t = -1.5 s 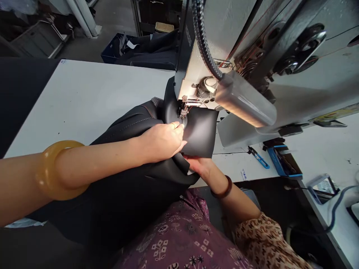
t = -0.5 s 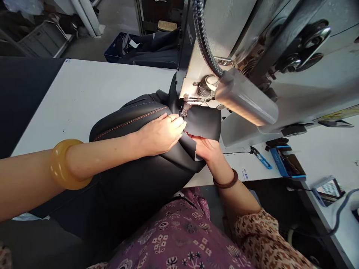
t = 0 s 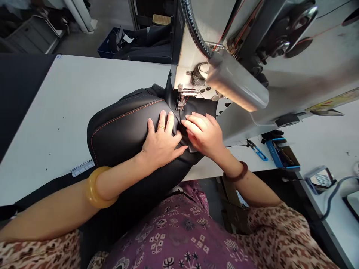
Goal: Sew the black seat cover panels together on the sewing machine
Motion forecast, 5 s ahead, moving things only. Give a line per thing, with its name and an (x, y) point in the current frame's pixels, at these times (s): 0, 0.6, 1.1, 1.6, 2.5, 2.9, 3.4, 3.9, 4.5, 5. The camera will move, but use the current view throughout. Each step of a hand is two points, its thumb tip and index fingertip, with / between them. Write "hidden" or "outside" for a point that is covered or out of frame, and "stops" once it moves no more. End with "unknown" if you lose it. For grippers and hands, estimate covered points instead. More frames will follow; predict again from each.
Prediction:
black leather seat cover: (143, 146) (143, 153) (142, 153) (142, 153) (144, 153) (143, 154) (144, 154) (143, 153) (142, 156) (124, 133)
left hand: (183, 146)/(179, 133) (181, 132)/(176, 120) (180, 128)/(173, 116) (179, 130)/(171, 120) (178, 130)/(171, 118) (178, 131)/(169, 120) (179, 131)/(171, 120) (178, 131)/(172, 119) (178, 129)/(176, 118) (130, 152)/(133, 133)
right hand: (190, 132)/(183, 126) (192, 116)/(182, 116) (193, 113)/(183, 112) (194, 112)/(182, 110) (192, 112)/(182, 111) (193, 111)/(183, 112) (193, 111)/(184, 111) (194, 112)/(183, 112) (194, 111)/(184, 109) (195, 117)/(183, 109)

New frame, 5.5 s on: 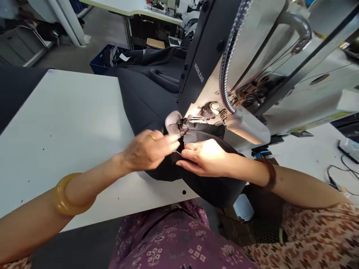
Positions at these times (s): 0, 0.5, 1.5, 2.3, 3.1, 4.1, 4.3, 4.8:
black leather seat cover: (165, 120) (173, 140) (179, 148) (177, 148) (183, 150) stops
left hand: (164, 144)/(174, 140) (161, 115)/(156, 119) (181, 140)/(180, 133) (168, 142)/(181, 142) (171, 141)/(181, 136) (166, 141)/(178, 136) stops
right hand: (176, 163)/(185, 159) (178, 143)/(181, 143) (191, 144)/(190, 145) (186, 145)/(186, 145) (189, 128)/(185, 122) (187, 125)/(186, 121) stops

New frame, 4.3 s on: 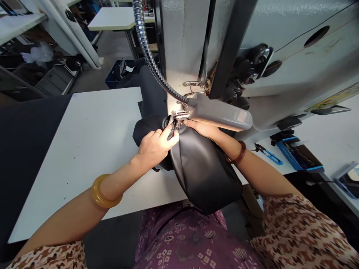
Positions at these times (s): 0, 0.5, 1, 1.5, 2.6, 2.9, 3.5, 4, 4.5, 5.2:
black leather seat cover: (184, 149) (184, 149) (184, 150) (183, 148) (194, 148) (195, 148) (186, 150) (179, 146) stops
blue thread snips: (269, 155) (269, 155) (269, 155) (269, 155) (279, 156) (266, 156) (253, 148) (210, 130) (259, 158) (251, 163)
left hand: (161, 142)/(175, 134) (163, 141)/(176, 134) (163, 141)/(176, 135) (165, 140)/(177, 135) (212, 132)/(200, 123) (212, 136)/(198, 128) (194, 140)/(193, 135) (191, 142)/(193, 139) (195, 143)/(202, 135) (173, 162)/(175, 147)
right hand: (184, 122)/(182, 117) (184, 122)/(183, 115) (184, 121)/(185, 120) (184, 122)/(184, 116) (257, 152)/(255, 147) (269, 159)/(263, 158) (242, 148)/(247, 149) (201, 134)/(213, 133) (258, 153)/(257, 155) (196, 142)/(206, 153)

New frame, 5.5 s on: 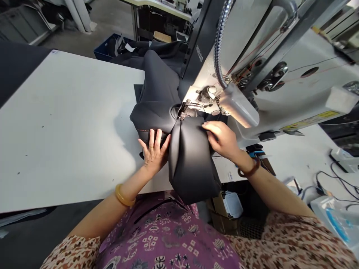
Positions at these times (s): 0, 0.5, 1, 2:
left hand: (166, 149)/(171, 137) (156, 153)/(160, 137) (158, 138)/(164, 130) (174, 129)/(176, 132)
right hand: (207, 131)/(199, 128) (206, 136)/(190, 133) (191, 138)/(188, 142) (192, 131)/(191, 136)

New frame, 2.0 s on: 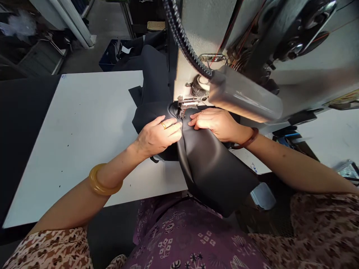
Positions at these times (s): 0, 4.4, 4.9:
left hand: (175, 132)/(179, 133) (169, 176)/(188, 165) (160, 165)/(175, 166)

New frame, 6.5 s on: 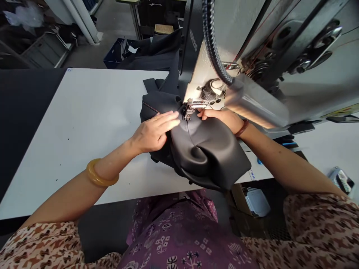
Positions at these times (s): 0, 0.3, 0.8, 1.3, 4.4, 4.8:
left hand: (163, 134)/(178, 123) (159, 129)/(161, 107) (165, 145)/(189, 137) (169, 143)/(185, 140) (165, 150)/(184, 138) (161, 145)/(180, 137)
right hand: (203, 122)/(199, 123) (205, 157)/(193, 157) (209, 154)/(210, 160) (211, 146)/(200, 145) (160, 176)/(155, 173) (227, 144)/(215, 138)

